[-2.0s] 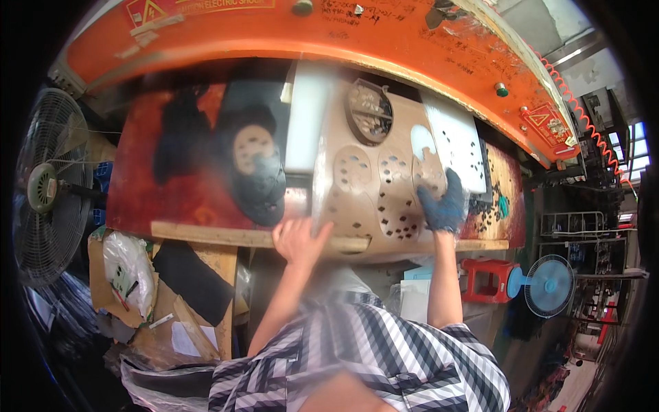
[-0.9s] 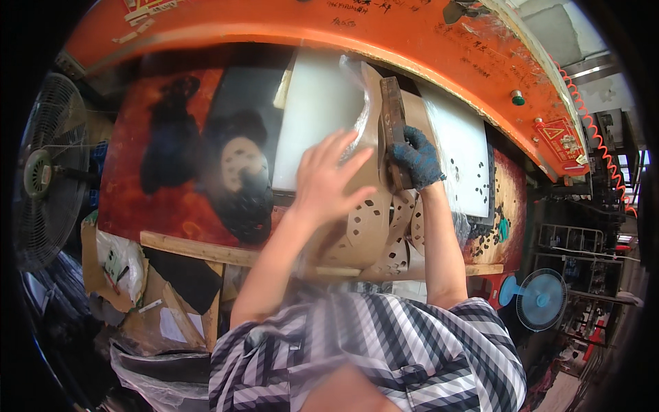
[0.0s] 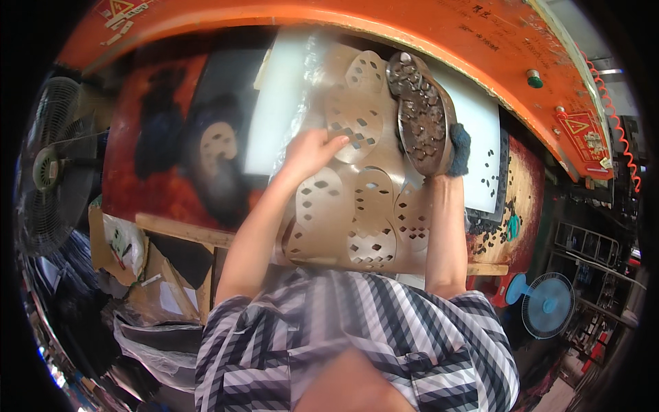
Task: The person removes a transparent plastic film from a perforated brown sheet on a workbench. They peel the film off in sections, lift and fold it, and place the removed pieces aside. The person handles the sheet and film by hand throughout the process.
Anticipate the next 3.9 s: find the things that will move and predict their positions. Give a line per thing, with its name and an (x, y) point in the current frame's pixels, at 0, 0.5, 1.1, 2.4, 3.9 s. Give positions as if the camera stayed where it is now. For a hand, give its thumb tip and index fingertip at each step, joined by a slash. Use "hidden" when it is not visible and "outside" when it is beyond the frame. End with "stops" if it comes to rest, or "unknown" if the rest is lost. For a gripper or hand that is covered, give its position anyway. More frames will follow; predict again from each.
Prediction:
sole-shaped metal cutting die: (420, 113) (480, 150) (479, 156) stops
large brown sheet with clear film: (371, 170) (384, 161) (373, 166) (372, 160) (381, 158)
perforated brown forefoot piece: (353, 124) (356, 131) (348, 146) (208, 172) (208, 172)
perforated brown heel piece: (366, 72) (366, 72) (366, 72) (362, 82) (211, 146)
left hand: (346, 141)/(330, 151) (355, 109)/(352, 108) (325, 164)/(332, 147) (362, 73)/(353, 59) (386, 213)/(390, 194)
right hand: (459, 132)/(434, 108) (467, 162)/(478, 149) (381, 95)/(398, 71) (382, 97)/(388, 83) (435, 221)/(442, 215)

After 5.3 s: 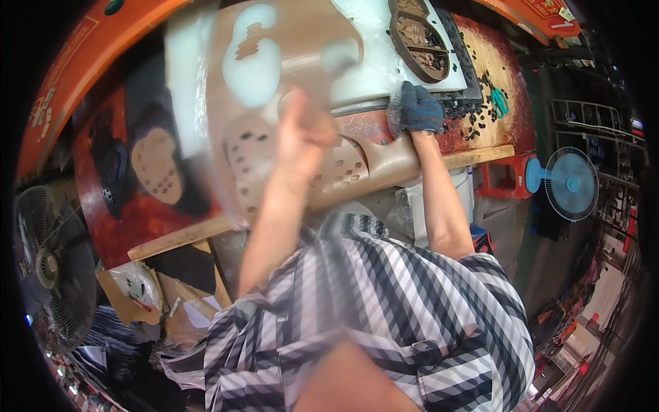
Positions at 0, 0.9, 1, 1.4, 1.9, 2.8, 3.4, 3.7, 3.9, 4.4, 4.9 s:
large brown sheet with clear film: (299, 77) (300, 92) (298, 95) (301, 93) (282, 107) (286, 103) (292, 100) (305, 97) (306, 95) (322, 75) (312, 96)
perforated brown forefoot piece: (317, 115) (291, 183) (238, 276) (156, 170) (156, 170) (156, 170) hidden hidden hidden hidden hidden
perforated brown heel piece: (310, 109) (310, 109) (310, 109) (310, 109) (317, 112) (121, 211) (159, 163) stops
perforated brown forefoot piece: (342, 167) (342, 167) (342, 167) (342, 167) (342, 167) (342, 167) (349, 163) (337, 241) (317, 258) (306, 150) (314, 143)
left hand: (293, 84)/(309, 104) (273, 197)/(283, 184) (218, 244)/(223, 223) (152, 178)/(141, 178) (302, 141)/(298, 123) (116, 224)/(115, 218) (366, 178)/(349, 166) (344, 245)/(341, 251) (327, 277)/(318, 286) (316, 125)/(310, 121) (269, 119)/(248, 108)
right hand: (401, 85)/(404, 92) (358, 43)/(367, 40) (360, 39)/(370, 37) (382, 52)/(386, 37) (339, 106)/(333, 109) (332, 101)/(331, 106) (342, 92)/(341, 104) (358, 68)/(352, 82) (355, 76)/(355, 85) (395, 78)/(384, 79) (309, 132)/(302, 112)

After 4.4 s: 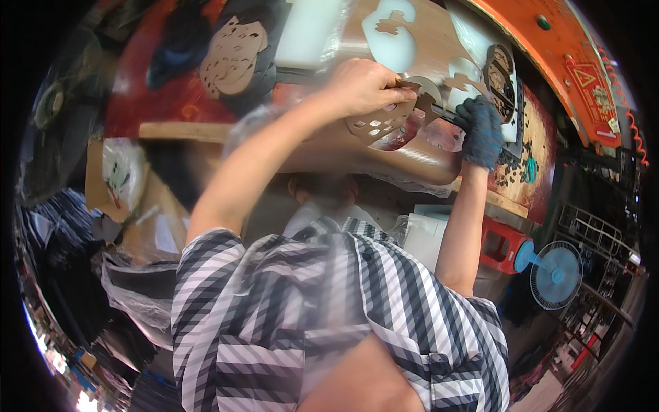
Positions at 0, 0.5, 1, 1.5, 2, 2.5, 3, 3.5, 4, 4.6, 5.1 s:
large brown sheet with clear film: (417, 70) (406, 78) (380, 84) (387, 82) (402, 87) (406, 81) (393, 84) stops
perforated brown forefoot piece: (383, 113) (387, 115) (402, 112) (437, 138) (496, 120) (265, 43) (227, 61) stops
perforated brown forefoot piece: (329, 144) (329, 144) (329, 144) (329, 144) (329, 144) (329, 144) (332, 136) (349, 142) (352, 155) (357, 172) (359, 171)
perforated brown heel piece: (343, 89) (343, 89) (343, 89) (343, 89) (343, 89) (343, 89) (355, 99) (368, 92) (353, 93) (359, 102) (361, 103)
left hand: (405, 98)/(397, 94) (384, 66)/(366, 50) (372, 89)/(361, 106) (391, 96)/(380, 113) (398, 120)/(388, 127) (382, 166)/(379, 158) (357, 169)/(353, 137) (332, 143)/(318, 125) (352, 153)/(351, 135) (338, 139)/(363, 141) (346, 135)/(361, 141)
right hand: (472, 102)/(460, 100) (390, 103)/(387, 87) (397, 113)/(386, 101) (433, 134)/(433, 135) (513, 120)/(503, 107) (292, 32)/(284, 32) (386, 110)/(386, 113) (390, 111)/(380, 105) (382, 94)/(375, 91) (364, 160)/(383, 130) (369, 157)/(375, 145)

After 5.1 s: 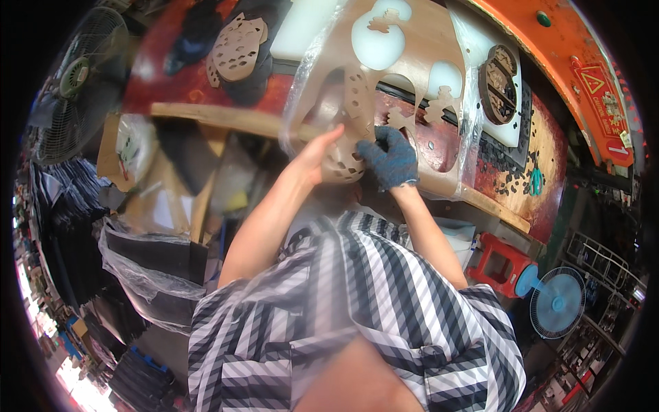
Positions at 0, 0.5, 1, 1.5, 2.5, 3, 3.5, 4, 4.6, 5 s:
large brown sheet with clear film: (387, 74) (387, 74) (387, 74) (387, 74) (387, 74) (387, 74) (387, 74) (387, 74) (382, 107) (400, 106)
perforated brown forefoot piece: (345, 154) (348, 149) (350, 155) (331, 161) (237, 50) (238, 43) (238, 43) (238, 43) hidden hidden
perforated brown heel piece: (356, 93) (348, 92) (352, 93) (340, 97) (354, 128) (337, 116) (346, 145) (216, 70) (242, 53) (242, 53)
left hand: (340, 123)/(357, 132) (335, 120)/(363, 127) (337, 136)/(354, 132) (333, 154)/(345, 150) (240, 51)/(230, 48) (243, 59)/(235, 51) (366, 138)/(363, 130) (192, 58)/(199, 58) (291, 162)/(301, 159) (312, 161)/(314, 154)
right hand: (360, 145)/(369, 135) (469, 137)/(467, 136) (369, 124)/(369, 107) (366, 110)/(367, 100) (380, 121)/(382, 107) (362, 126)/(358, 111) (355, 133)/(354, 109) (359, 118)/(360, 120) (350, 178)/(349, 161) (481, 88)/(500, 88)

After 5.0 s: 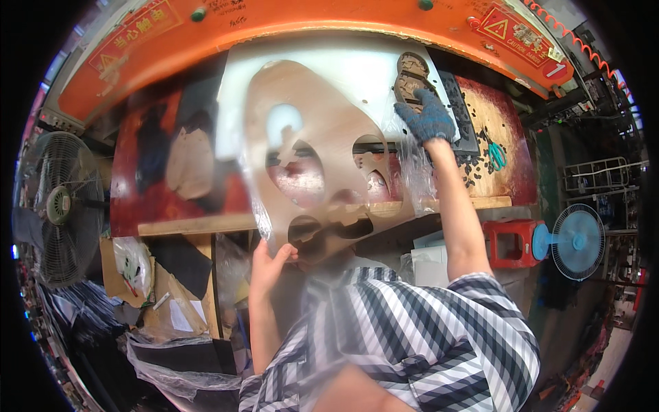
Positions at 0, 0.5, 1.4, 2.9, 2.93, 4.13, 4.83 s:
sole-shaped metal cutting die: (414, 91) (413, 94) (482, 155) hidden hidden hidden (481, 146)
large brown sheet with clear film: (332, 165) (320, 149) (318, 153) (334, 206) (336, 213) (443, 326) (465, 315)
left hand: (282, 241)/(283, 234) (291, 195)/(289, 198) (282, 207)/(279, 206) (242, 250)/(254, 241) (229, 257)/(244, 246) (413, 283)/(418, 282) (460, 352)/(474, 338)
right hand: (398, 107)/(416, 96) (388, 69)/(415, 66) (469, 141)/(485, 134) (304, 230)/(302, 222) (310, 231)/(311, 224) (450, 394)/(452, 397) (511, 347)/(511, 332)

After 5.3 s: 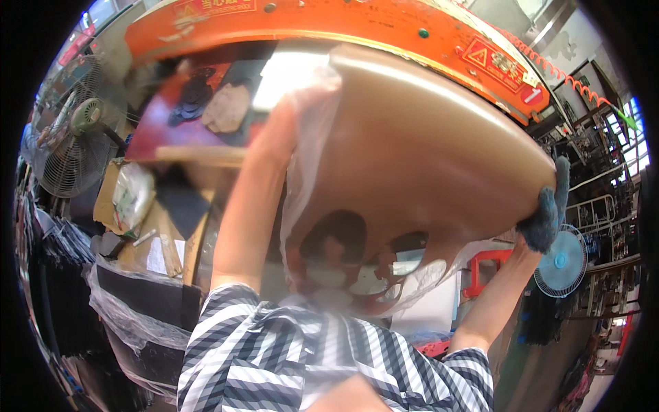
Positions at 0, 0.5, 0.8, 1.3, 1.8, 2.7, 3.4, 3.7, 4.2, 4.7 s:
sole-shaped metal cutting die: (462, 144) (462, 144) (462, 144) (462, 144) (462, 144) (462, 144) (463, 156) (491, 140) (434, 133) (450, 151)
large brown sheet with clear film: (407, 165) (330, 122) (351, 86) (363, 53) (349, 90) (370, 81) (378, 66) stops
left hand: (322, 87)/(335, 80) (282, 168)/(287, 161) (306, 97)/(300, 94) (299, 110)/(300, 107) (308, 77)/(302, 66) (298, 92)/(293, 93) (272, 153)/(268, 144) (273, 153)/(270, 146) (273, 153)/(271, 148) (371, 113)/(368, 101)
right hand: (543, 190)/(557, 163) (412, 169)/(417, 154) (428, 114)/(429, 107) (420, 112)/(415, 101) (406, 88)/(410, 83) (411, 105)/(414, 113) (455, 145)/(474, 145) (505, 137)/(509, 136) (458, 134)/(456, 131) (467, 149)/(463, 144)

